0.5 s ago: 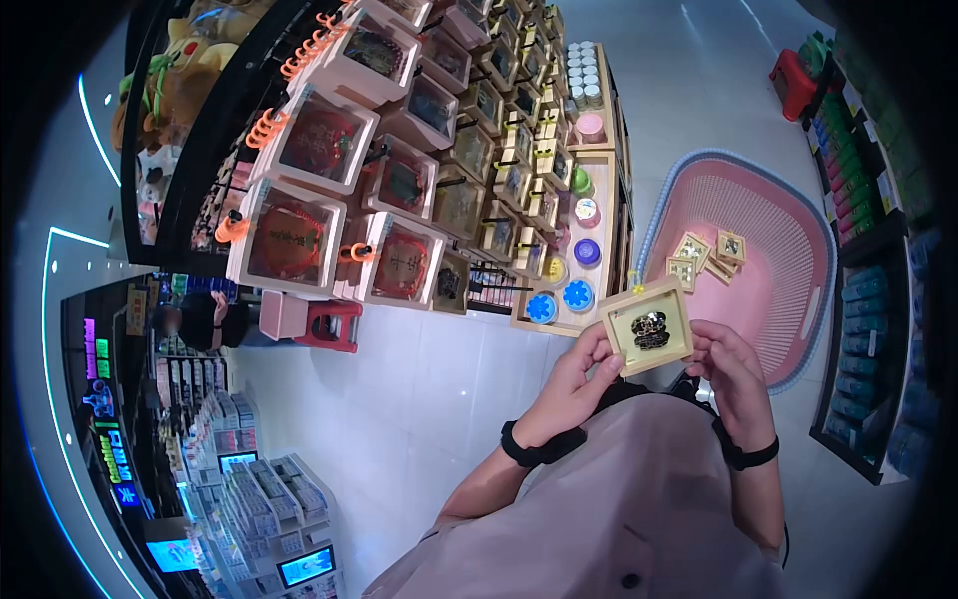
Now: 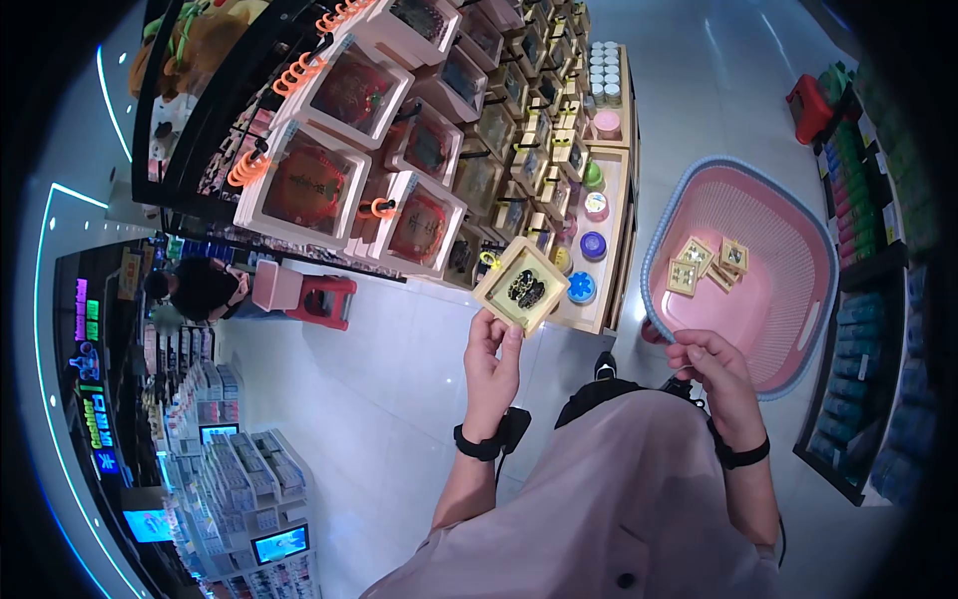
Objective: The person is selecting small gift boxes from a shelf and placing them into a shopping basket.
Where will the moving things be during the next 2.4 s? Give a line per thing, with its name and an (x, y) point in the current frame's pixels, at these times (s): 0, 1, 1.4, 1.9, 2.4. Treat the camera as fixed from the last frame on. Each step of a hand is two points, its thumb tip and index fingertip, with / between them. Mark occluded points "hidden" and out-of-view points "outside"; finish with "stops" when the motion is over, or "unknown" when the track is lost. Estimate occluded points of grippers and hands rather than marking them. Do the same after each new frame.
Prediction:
pale yellow display box with dark ornament: (525, 288) (483, 265) (478, 256) (470, 260) (470, 260)
left hand: (516, 325)/(506, 303) (477, 298)/(467, 288) (490, 293)/(477, 290) (552, 375)/(540, 368) (511, 461)/(501, 468)
right hand: (695, 347)/(678, 337) (697, 357)/(682, 350) (697, 352)/(682, 345) (777, 267)/(771, 272) (743, 278)/(763, 277)

